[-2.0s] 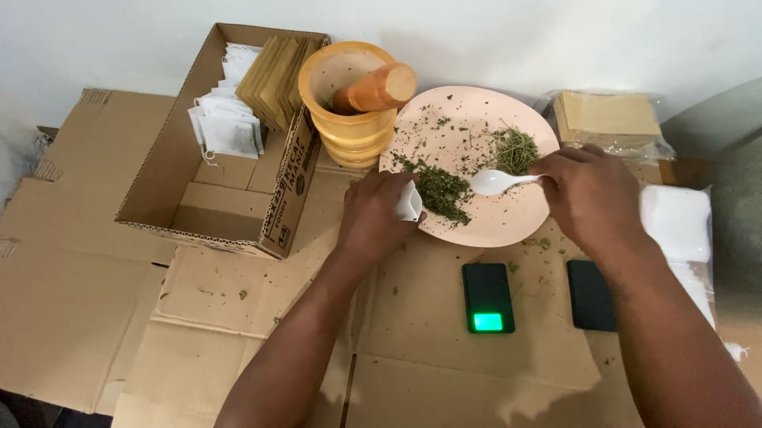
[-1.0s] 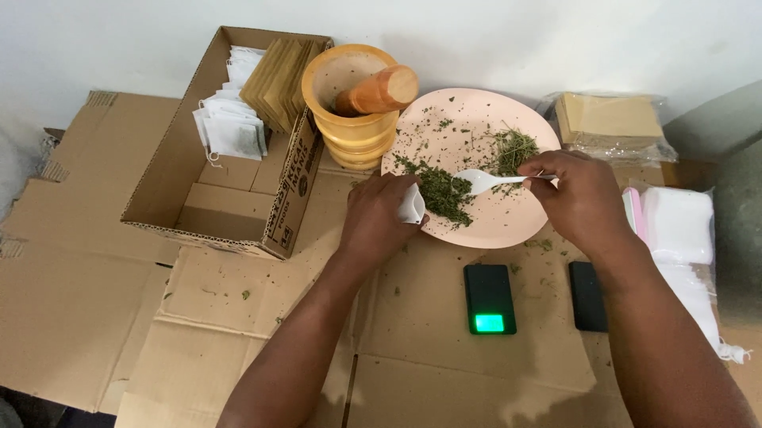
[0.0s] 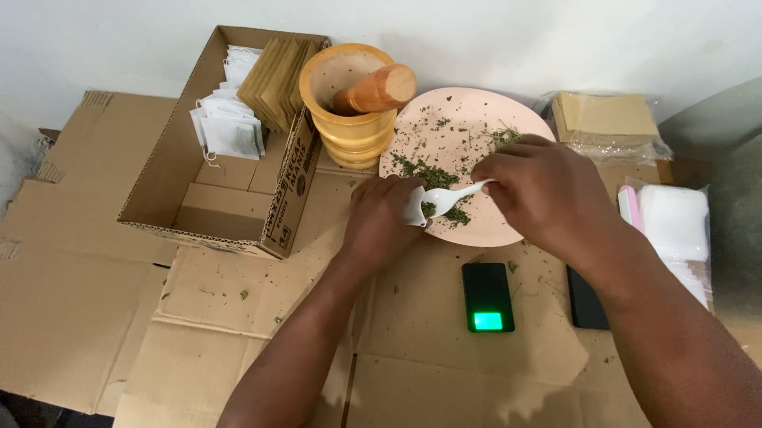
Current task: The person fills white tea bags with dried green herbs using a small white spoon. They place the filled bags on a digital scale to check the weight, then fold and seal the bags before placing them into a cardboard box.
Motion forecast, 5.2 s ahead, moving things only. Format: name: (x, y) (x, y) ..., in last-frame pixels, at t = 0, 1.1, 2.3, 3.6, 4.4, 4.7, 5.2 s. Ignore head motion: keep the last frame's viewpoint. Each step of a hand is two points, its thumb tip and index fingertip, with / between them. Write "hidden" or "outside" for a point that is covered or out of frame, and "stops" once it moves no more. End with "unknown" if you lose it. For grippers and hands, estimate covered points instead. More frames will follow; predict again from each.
small white plastic spoon: (460, 194) (492, 159) (488, 177) (471, 191) (433, 192) (487, 158) (498, 198)
white tea bag with string: (414, 207) (411, 204) (408, 204) (412, 207) (411, 205) (406, 197) (390, 196)
left hand: (423, 224)/(421, 183) (423, 219)/(418, 178) (421, 218)/(417, 178) (426, 221)/(419, 178) (421, 219)/(417, 178) (428, 209)/(416, 174) (400, 176)/(402, 149)
right hand: (490, 185)/(476, 176) (528, 149)/(511, 137) (513, 173)/(509, 164) (496, 182)/(487, 175) (486, 176)/(468, 195) (518, 156)/(513, 138) (520, 206)/(514, 195)

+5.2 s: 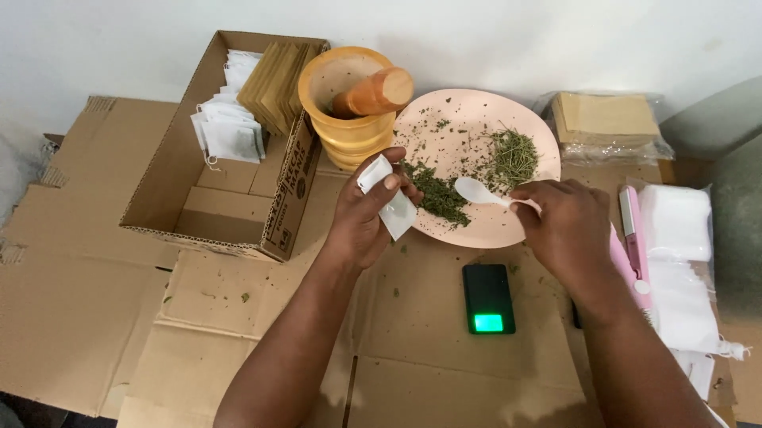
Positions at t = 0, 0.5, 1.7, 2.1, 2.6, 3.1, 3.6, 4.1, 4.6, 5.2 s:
small white plastic spoon: (498, 200) (483, 195) stops
white tea bag with string: (388, 199) (407, 195) (434, 196) (434, 194) (438, 196) (433, 184) (408, 193) (393, 191) (396, 196) (396, 198)
left hand: (398, 179)/(400, 152) (442, 203)/(409, 161) (441, 220)/(436, 163) (429, 217)/(444, 174) (434, 211)/(435, 195) (443, 217)/(422, 149) (424, 212)/(411, 155) (408, 203)/(398, 157) (412, 211)/(400, 165) (411, 211)/(402, 165)
right hand: (520, 208)/(513, 196) (426, 217)/(443, 184) (468, 180)/(454, 181) (458, 188)/(456, 181) (457, 184)/(461, 176) (452, 181)/(457, 172) (419, 194)/(412, 190) (503, 195)/(492, 180) (473, 199)/(466, 190) (450, 200)/(451, 198)

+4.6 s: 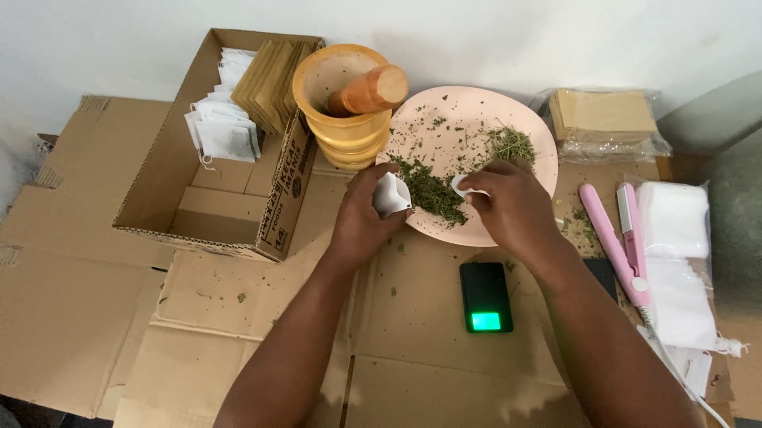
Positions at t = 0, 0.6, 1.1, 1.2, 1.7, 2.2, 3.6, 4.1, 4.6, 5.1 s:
small white plastic spoon: (474, 191) (474, 191) (474, 191) (474, 191) (491, 198) (493, 195) (487, 187) (470, 186) (455, 193) (440, 185)
left hand: (408, 211)/(396, 164) (407, 211)/(397, 164) (408, 213)/(398, 166) (408, 212)/(397, 166) (409, 213)/(397, 166) (408, 213)/(397, 168) (410, 217)/(402, 169) (411, 219)/(405, 169) (413, 221)/(408, 169) (414, 224)/(412, 171)
right hand: (470, 197)/(463, 189) (447, 199)/(447, 196) (512, 161)/(504, 155) (526, 155)/(521, 150) (519, 195)/(512, 188) (528, 196)/(514, 192) (511, 189)/(507, 182) (502, 183)/(493, 178) (488, 187)/(485, 184) (467, 172)/(466, 177)

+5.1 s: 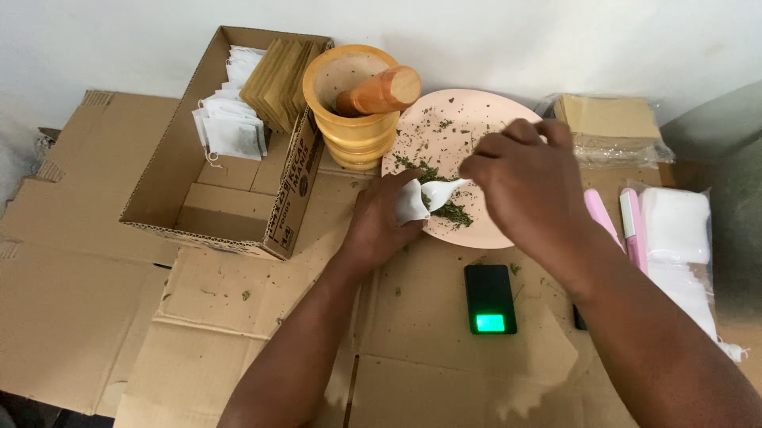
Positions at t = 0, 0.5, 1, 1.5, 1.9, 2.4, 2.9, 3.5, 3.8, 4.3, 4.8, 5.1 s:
small white plastic spoon: (455, 185) (447, 179) (438, 171) (498, 160) (477, 171) (486, 174) (481, 173) (442, 173) (430, 171) (494, 190) (498, 236) (498, 236)
white tea bag with string: (411, 202) (404, 198) (404, 200) (401, 198) (402, 197) (402, 198) (404, 198) (403, 198) (402, 198) (395, 192) (416, 217) (429, 241)
left hand: (421, 225)/(420, 171) (419, 214)/(411, 165) (421, 214)/(408, 165) (417, 212)/(409, 165) (419, 213)/(411, 164) (419, 215)/(412, 166) (419, 215)/(413, 167) (418, 215)/(410, 169) (419, 212)/(405, 163) (406, 177)/(405, 154) (386, 180)/(454, 180) (400, 199)/(468, 203)
right hand: (476, 173)/(474, 178) (448, 145)/(444, 183) (461, 168)/(458, 152) (533, 150)/(511, 147) (498, 167)/(491, 164) (510, 171)/(507, 168) (504, 163)/(500, 163) (466, 162)/(453, 161) (458, 171)/(446, 158) (520, 202)/(513, 192) (463, 202)/(449, 178) (455, 222)/(448, 222)

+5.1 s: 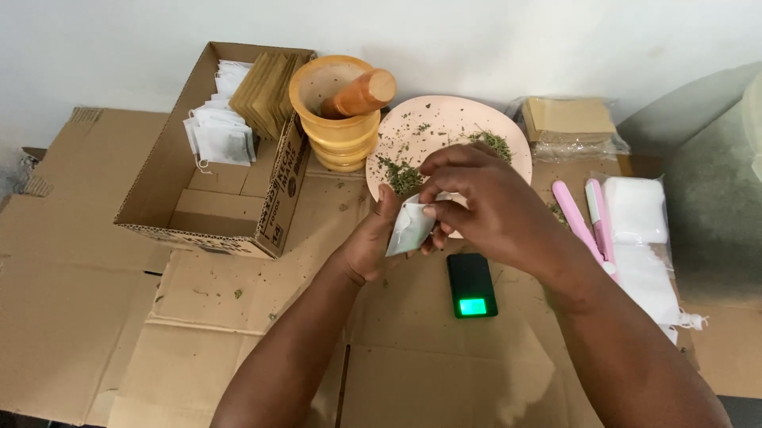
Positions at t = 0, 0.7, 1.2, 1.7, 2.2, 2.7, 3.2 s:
white tea bag with string: (411, 226) (448, 224) (456, 231) (476, 245) (479, 261) stops
left hand: (383, 188)/(445, 192) (464, 248)/(475, 233) (463, 245)/(468, 234) (456, 252)/(461, 235) (446, 254)/(448, 241) (429, 251)/(431, 240) (418, 235)/(422, 229)
right hand: (431, 202)/(425, 202) (440, 213)/(441, 212) (457, 212)/(457, 208) (515, 243)/(511, 239) (510, 260)/(512, 251) (519, 261)/(522, 251) (527, 255)/(524, 248)

